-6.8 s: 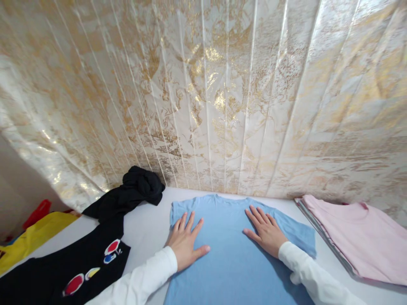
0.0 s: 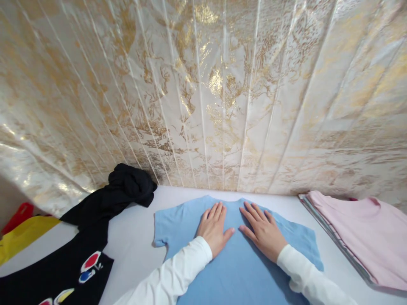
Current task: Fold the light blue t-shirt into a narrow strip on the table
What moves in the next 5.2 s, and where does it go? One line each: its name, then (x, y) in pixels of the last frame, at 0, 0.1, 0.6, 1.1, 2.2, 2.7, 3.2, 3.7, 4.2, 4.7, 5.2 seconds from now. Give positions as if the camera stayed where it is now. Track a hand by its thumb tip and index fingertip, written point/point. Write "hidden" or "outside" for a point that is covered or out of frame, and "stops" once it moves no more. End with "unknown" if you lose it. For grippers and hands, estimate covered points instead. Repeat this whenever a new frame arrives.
left hand: (235, 228)/(227, 208) (235, 228)/(227, 207) (237, 229)/(235, 209) (241, 243)/(243, 221) (197, 288)/(213, 265) (190, 304)/(204, 281) (201, 221)/(198, 205) (205, 222)/(197, 203) (210, 219)/(206, 203) (224, 287)/(225, 244) (239, 234)/(242, 235)
right hand: (241, 225)/(239, 209) (241, 226)/(241, 207) (280, 220)/(273, 203) (270, 238)/(268, 215) (194, 224)/(191, 207) (171, 224)/(172, 204) (202, 214)/(202, 199) (217, 216)/(216, 199) (243, 229)/(246, 209) (248, 266)/(247, 232) (247, 269)/(246, 232)

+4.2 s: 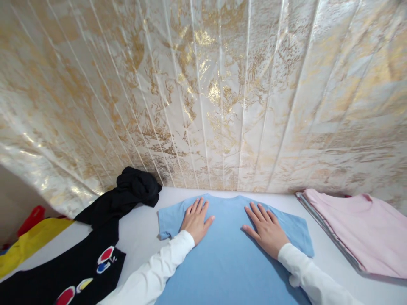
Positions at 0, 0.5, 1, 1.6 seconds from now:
left hand: (212, 219)/(208, 204) (226, 280)/(226, 241) (239, 232)/(242, 233) (231, 225)/(232, 228)
right hand: (243, 227)/(246, 208) (248, 261)/(246, 230) stops

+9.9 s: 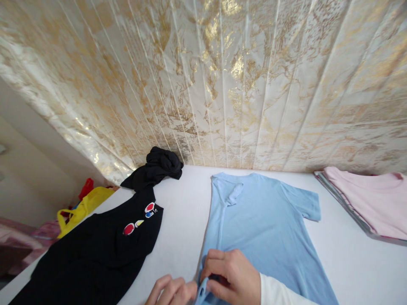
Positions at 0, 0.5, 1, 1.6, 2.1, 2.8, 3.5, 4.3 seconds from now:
light blue t-shirt: (261, 241) (260, 239) (258, 234) (258, 220) (253, 220) stops
right hand: (205, 288)/(202, 286) (225, 295)/(207, 288) (256, 257)/(255, 222) (244, 231)/(231, 216) (235, 183)/(238, 184) (230, 186)/(230, 176) (243, 197)/(233, 192) (230, 205)/(222, 206)

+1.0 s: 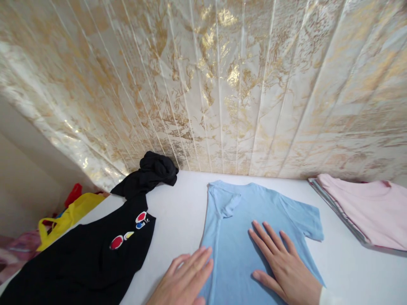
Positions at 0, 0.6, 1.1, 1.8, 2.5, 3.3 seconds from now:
light blue t-shirt: (256, 247) (255, 231) (251, 230) stops
left hand: (205, 301)/(219, 270) (211, 183)/(214, 184) (210, 180)/(215, 183) (212, 180)/(216, 183) (214, 179)/(217, 183) (211, 200)/(220, 193)
right hand: (254, 273)/(252, 234) (242, 244)/(228, 227) (231, 192)/(234, 192) (227, 195)/(227, 184) (240, 206)/(230, 200) (226, 215)/(218, 216)

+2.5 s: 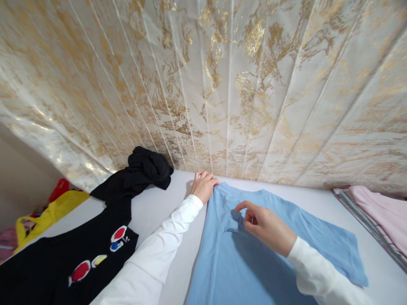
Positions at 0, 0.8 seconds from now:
left hand: (215, 183)/(219, 188) (211, 214)/(223, 204)
right hand: (248, 224)/(235, 214) (230, 236)/(219, 237)

